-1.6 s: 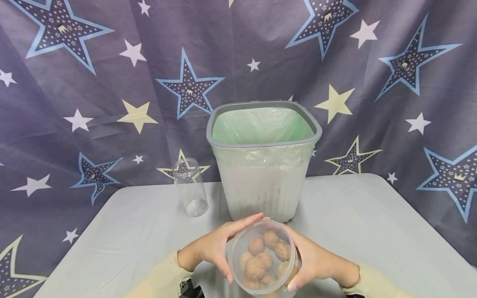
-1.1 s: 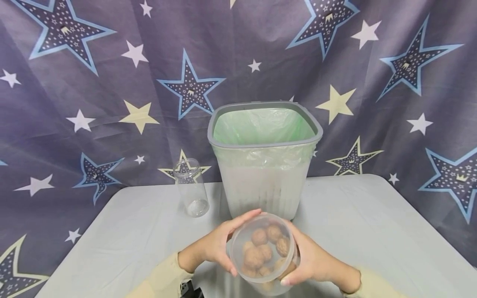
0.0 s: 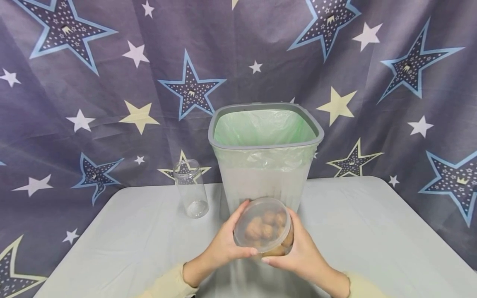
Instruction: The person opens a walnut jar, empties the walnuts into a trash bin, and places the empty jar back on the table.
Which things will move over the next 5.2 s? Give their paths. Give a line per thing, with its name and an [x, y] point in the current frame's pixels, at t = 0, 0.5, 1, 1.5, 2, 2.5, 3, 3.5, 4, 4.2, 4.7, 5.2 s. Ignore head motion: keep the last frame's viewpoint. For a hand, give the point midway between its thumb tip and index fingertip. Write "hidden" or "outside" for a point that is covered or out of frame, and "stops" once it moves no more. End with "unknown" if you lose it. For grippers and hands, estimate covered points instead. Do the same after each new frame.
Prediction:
clear plastic jar of walnuts: [267, 233] [267, 231] [274, 232] [269, 251] [268, 268] [267, 273] [266, 274] [266, 268] [268, 254] [268, 247] [269, 236] [269, 231]
large translucent round lid: [262, 225] [263, 222] [270, 222] [265, 240] [262, 260] [261, 267] [261, 269] [262, 261] [263, 245] [264, 238] [265, 228] [266, 223]
left hand: [248, 223] [248, 220] [246, 222] [240, 229] [242, 249] [239, 255] [239, 258] [239, 253] [243, 237] [246, 234] [248, 226] [245, 222]
right hand: [265, 230] [266, 228] [273, 227] [273, 241] [272, 255] [272, 258] [271, 260] [272, 256] [271, 244] [271, 240] [269, 231] [270, 229]

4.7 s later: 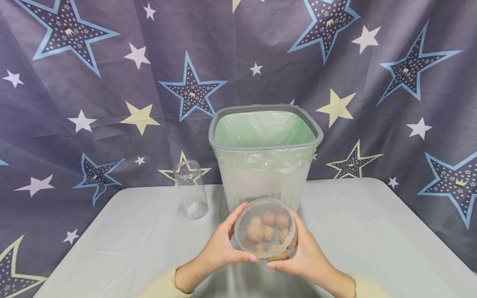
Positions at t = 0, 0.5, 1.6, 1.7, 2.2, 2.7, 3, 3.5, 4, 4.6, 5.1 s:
clear plastic jar of walnuts: [268, 236] [269, 231] [263, 261] [263, 264] [263, 267] [263, 264] [264, 260] [265, 251] [265, 243] [270, 230] [271, 230]
large translucent round lid: [265, 228] [266, 224] [259, 249] [257, 254] [258, 260] [258, 254] [259, 249] [260, 242] [261, 234] [266, 222] [267, 222]
left hand: [247, 227] [245, 223] [234, 232] [234, 235] [236, 244] [238, 240] [240, 242] [242, 237] [244, 230] [250, 221] [250, 221]
right hand: [269, 231] [270, 229] [267, 246] [267, 248] [267, 252] [268, 248] [269, 246] [269, 242] [269, 235] [270, 226] [271, 226]

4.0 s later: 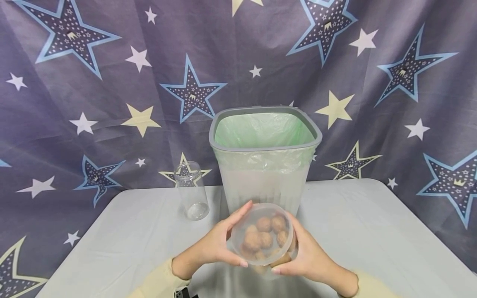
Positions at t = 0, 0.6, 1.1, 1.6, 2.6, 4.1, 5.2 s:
clear plastic jar of walnuts: [265, 243] [270, 230] [271, 230] [270, 240] [266, 259] [271, 245] [276, 235]
large translucent round lid: [261, 234] [266, 223] [267, 222] [266, 230] hidden [267, 235] [272, 225]
left hand: [244, 231] [250, 221] [250, 221] [239, 222] unknown
right hand: [269, 235] [270, 227] [271, 227] [273, 233] [270, 247] [276, 237] [279, 229]

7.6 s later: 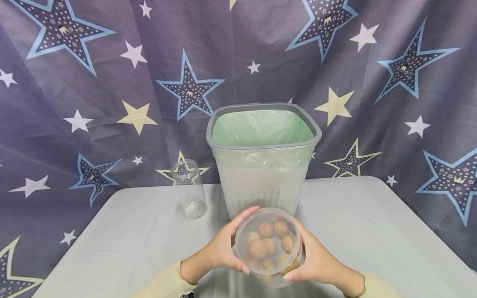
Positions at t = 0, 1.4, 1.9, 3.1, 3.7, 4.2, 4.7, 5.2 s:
clear plastic jar of walnuts: [271, 251] [272, 237] [273, 236] [297, 235] [296, 236] [297, 235] [298, 236] [316, 226]
large translucent round lid: [268, 241] [267, 230] [263, 226] [230, 236] [231, 257] [230, 258] [231, 262] [232, 262]
left hand: [249, 234] [249, 229] [246, 226] [217, 236] [218, 249] [217, 248] [217, 250] [212, 234]
right hand: [275, 241] [274, 234] [275, 234] [299, 232] [299, 233] [300, 233] [301, 233] [319, 225]

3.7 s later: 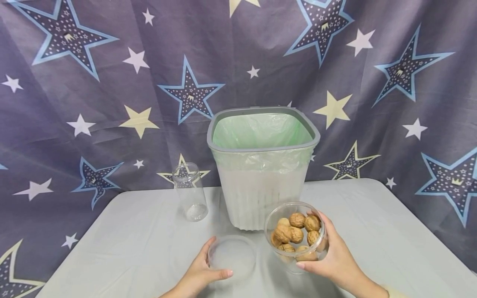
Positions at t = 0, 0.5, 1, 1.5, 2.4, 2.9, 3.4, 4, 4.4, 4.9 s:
clear plastic jar of walnuts: [296, 237] [297, 236] [297, 237] [316, 227] [349, 191] [356, 172] [361, 150] [362, 123] [352, 113] [342, 104]
left hand: [218, 251] [217, 250] [218, 252] [212, 236] [197, 155] [208, 133] [220, 126] [222, 126] [216, 128] [217, 129]
right hand: [299, 234] [299, 234] [300, 234] [318, 226] [353, 189] [362, 171] [366, 149] [363, 123] [354, 111] [342, 102]

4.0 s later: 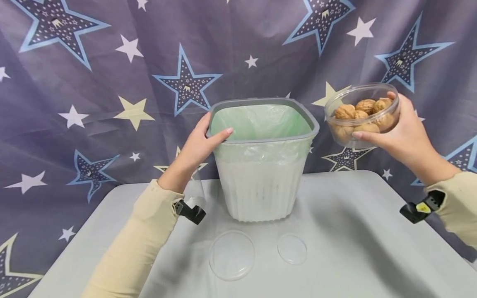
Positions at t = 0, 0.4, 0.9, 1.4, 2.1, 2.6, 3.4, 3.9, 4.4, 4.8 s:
clear plastic jar of walnuts: [361, 115] [352, 105] [342, 95] [335, 91] [327, 85] [320, 87] [312, 89] stops
right hand: [363, 114] [354, 103] [343, 94] [337, 92] [330, 90] [323, 90] [313, 91] [316, 92] stops

